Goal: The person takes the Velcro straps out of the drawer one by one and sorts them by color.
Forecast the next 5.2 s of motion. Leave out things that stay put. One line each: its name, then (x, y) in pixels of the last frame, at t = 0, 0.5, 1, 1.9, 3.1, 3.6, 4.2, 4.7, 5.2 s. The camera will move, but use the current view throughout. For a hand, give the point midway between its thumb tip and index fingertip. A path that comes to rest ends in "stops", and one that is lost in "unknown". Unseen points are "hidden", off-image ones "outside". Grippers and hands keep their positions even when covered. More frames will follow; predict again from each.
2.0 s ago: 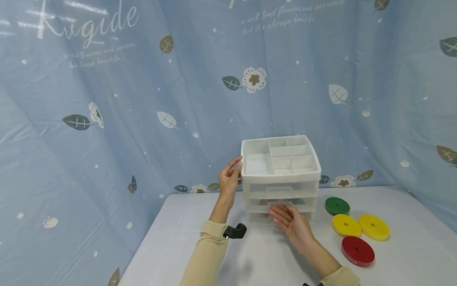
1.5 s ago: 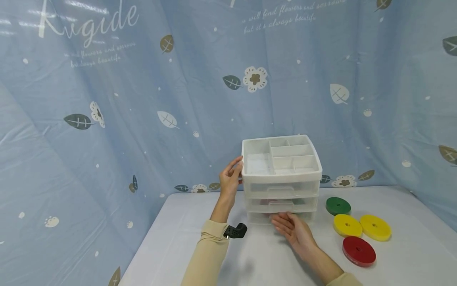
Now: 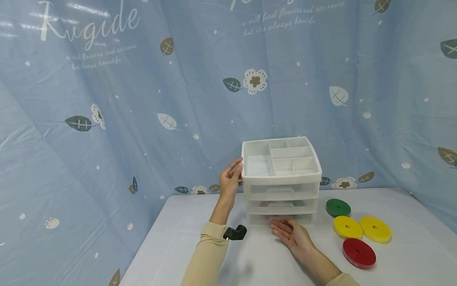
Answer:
clear plastic drawer: (282, 219) (283, 223) (284, 230) (285, 235) stops
right hand: (284, 222) (285, 229) (288, 241) (287, 251) (277, 254) (278, 247) (281, 229) (284, 229) (285, 229)

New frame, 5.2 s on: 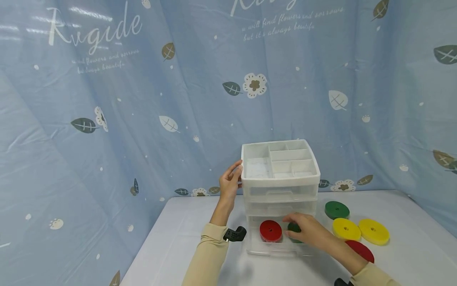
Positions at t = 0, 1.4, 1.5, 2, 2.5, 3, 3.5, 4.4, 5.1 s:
green Velcro roll: (298, 232) (298, 232) (298, 232) (296, 231) (295, 231) (295, 231) (297, 229) (311, 224) (336, 221)
right hand: (284, 231) (286, 238) (286, 238) (284, 238) (283, 236) (284, 234) (285, 232) (299, 227) (324, 222)

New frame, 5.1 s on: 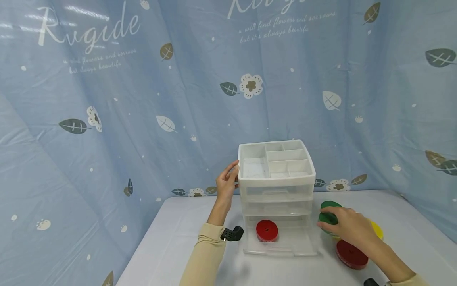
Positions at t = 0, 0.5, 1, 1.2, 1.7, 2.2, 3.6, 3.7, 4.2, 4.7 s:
green Velcro roll: (331, 220) (347, 216) (356, 210) stops
right hand: (319, 221) (339, 217) (349, 210) (350, 209) (350, 206) (349, 209) (348, 210) (347, 211) (337, 215) (318, 218)

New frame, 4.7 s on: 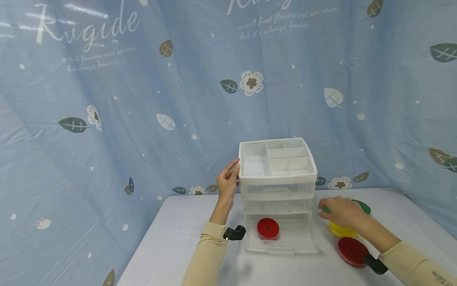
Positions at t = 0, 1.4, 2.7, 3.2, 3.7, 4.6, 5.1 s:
right hand: (320, 216) (274, 227) (260, 234) (260, 235) (258, 233) (259, 234) (260, 230)

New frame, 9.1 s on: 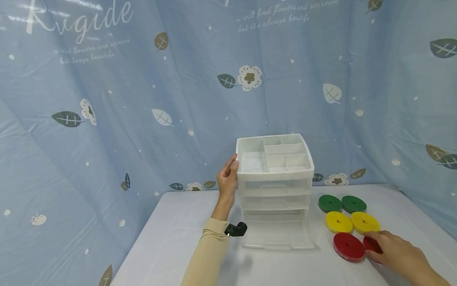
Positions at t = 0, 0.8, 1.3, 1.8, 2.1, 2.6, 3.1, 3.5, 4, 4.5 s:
clear plastic drawer: (278, 231) (278, 231) (278, 231) (278, 231) (278, 231) (278, 231) (278, 230) (277, 231) (276, 221) (275, 215)
right hand: (368, 256) (341, 253) (306, 258) (276, 260) (274, 253) (275, 248) (276, 244) (277, 244) (276, 227) (272, 218)

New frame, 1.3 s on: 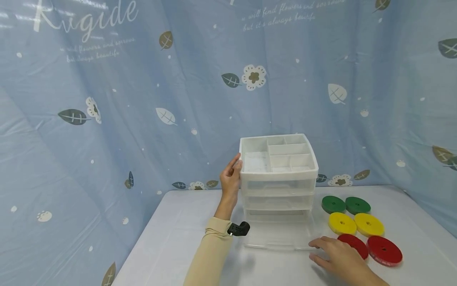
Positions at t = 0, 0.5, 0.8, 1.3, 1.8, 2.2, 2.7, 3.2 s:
clear plastic drawer: (281, 232) (281, 232) (281, 232) (281, 232) (281, 231) (281, 231) (279, 221) (278, 215)
right hand: (309, 259) (279, 260) (277, 254) (278, 248) (279, 244) (280, 244) (279, 227) (275, 218)

